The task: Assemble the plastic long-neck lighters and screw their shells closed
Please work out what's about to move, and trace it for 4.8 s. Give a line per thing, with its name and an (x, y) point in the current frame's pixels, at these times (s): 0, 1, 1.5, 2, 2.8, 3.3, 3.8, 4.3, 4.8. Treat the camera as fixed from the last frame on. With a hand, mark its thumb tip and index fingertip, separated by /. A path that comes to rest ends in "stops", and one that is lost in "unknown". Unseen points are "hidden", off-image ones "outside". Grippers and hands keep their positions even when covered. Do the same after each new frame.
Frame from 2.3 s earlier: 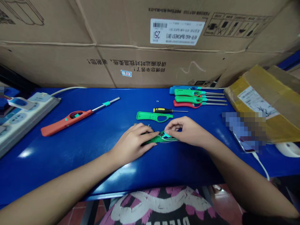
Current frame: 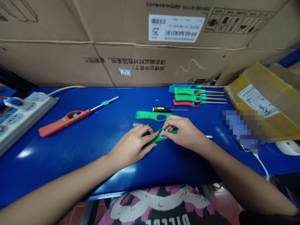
green long-neck lighter body: (161, 138) (162, 137) (161, 138) (161, 138) (158, 138) (158, 135) stops
teal lighter trigger: (162, 133) (162, 133) (162, 134) (162, 135) (158, 137) (153, 135) (153, 131) (153, 133) (152, 134)
left hand: (156, 144)/(161, 134) (155, 142)/(160, 133) (155, 142)/(159, 134) (155, 142)/(159, 134) (150, 145)/(158, 131) (154, 140)/(155, 133) (154, 135)/(153, 128) (155, 135)/(154, 130) (153, 138)/(154, 130)
right hand: (162, 132)/(164, 132) (166, 130)/(168, 132) (169, 133)/(166, 138) (168, 135)/(169, 138) (165, 138)/(164, 141) (161, 140)/(159, 132) (161, 135)/(156, 125) (161, 135)/(154, 129) (161, 135)/(157, 134)

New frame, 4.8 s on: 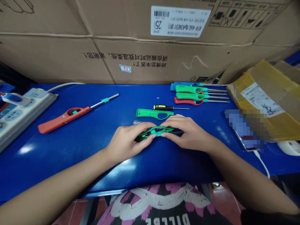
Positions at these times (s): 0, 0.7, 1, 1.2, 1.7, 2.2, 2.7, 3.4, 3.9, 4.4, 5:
clear lighter gas tank: (139, 122) (139, 122) (139, 122) (139, 122) (139, 122) (139, 122) (139, 122) (141, 119) (141, 121) (144, 128) (146, 125)
left hand: (154, 136)/(155, 128) (153, 132)/(156, 125) (152, 132)/(155, 124) (152, 132)/(155, 124) (151, 133)/(156, 124) (153, 133)/(156, 124) (153, 136)/(155, 136) (141, 125)/(142, 122) (142, 123)/(142, 121) (149, 130)/(151, 128) (147, 125)/(152, 127)
right hand: (162, 134)/(158, 132) (172, 130)/(171, 132) (169, 127)/(167, 129) (170, 125)/(166, 128) (167, 129)/(167, 132) (165, 130)/(170, 133) (162, 134)/(163, 131) (166, 133)/(167, 135) (160, 139)/(158, 136) (159, 133)/(157, 133) (158, 132)/(157, 133)

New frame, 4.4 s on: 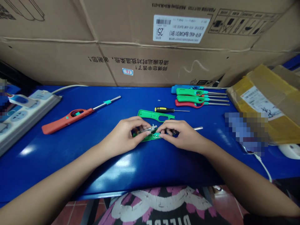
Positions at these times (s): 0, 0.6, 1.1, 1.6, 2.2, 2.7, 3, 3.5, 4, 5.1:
left hand: (150, 132)/(152, 130) (149, 127)/(154, 129) (151, 133)/(156, 132) (151, 133)/(155, 132) (151, 133)/(156, 132) (151, 133)/(156, 132) (151, 133)/(156, 132) stops

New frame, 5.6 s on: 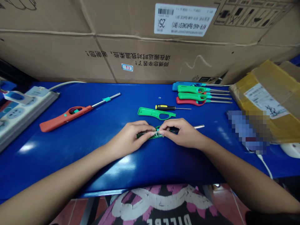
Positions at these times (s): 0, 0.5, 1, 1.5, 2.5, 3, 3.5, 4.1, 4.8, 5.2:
green long-neck lighter body: (158, 134) (158, 135) (159, 135) (159, 134) (159, 134) (160, 133) (160, 133) (161, 131) (163, 126) (162, 127)
teal lighter trigger: hidden hidden hidden hidden (159, 132) (160, 131) hidden hidden (158, 126) (158, 126)
left hand: (154, 134)/(158, 132) (155, 134)/(159, 134) (154, 135)/(159, 129) (155, 136)/(160, 130) (154, 135)/(158, 132) (152, 137)/(154, 134) (155, 139)/(153, 134) (147, 132)/(146, 134) (152, 135)/(160, 130) (152, 134)/(158, 131)
right hand: (160, 132)/(160, 135) (160, 133)/(160, 136) (163, 133)/(159, 133) (159, 131)/(158, 133) (160, 130)/(159, 133) (162, 127)/(161, 126) (158, 137)/(155, 133) (158, 137)/(153, 128) (167, 129)/(166, 124) (170, 127)/(166, 124)

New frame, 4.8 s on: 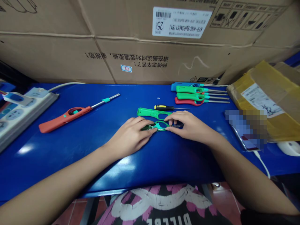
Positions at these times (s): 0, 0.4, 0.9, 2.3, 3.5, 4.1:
left hand: (151, 135)/(159, 130) (151, 134)/(157, 131) (150, 133)/(157, 129) (141, 128)/(147, 126) (146, 132)/(147, 128) (150, 127)/(148, 128)

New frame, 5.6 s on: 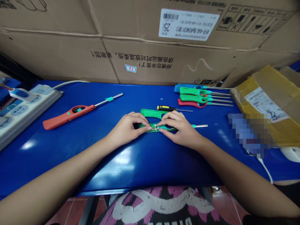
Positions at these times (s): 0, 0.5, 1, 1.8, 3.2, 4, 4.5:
green lighter shell cover: (157, 114) (157, 114) (158, 114) (157, 114) (158, 127) (159, 128) (157, 122)
left hand: (152, 129)/(151, 129) (152, 128)/(151, 129) (148, 119)/(148, 118) (142, 117)/(148, 115) (150, 134)/(154, 128) (151, 134)/(152, 128) (149, 128)/(154, 121)
right hand: (161, 130)/(158, 127) (159, 126)/(160, 125) (173, 114)/(171, 111) (175, 114)/(174, 109) (173, 131)/(172, 126) (175, 130)/(180, 134) (170, 124)/(167, 120)

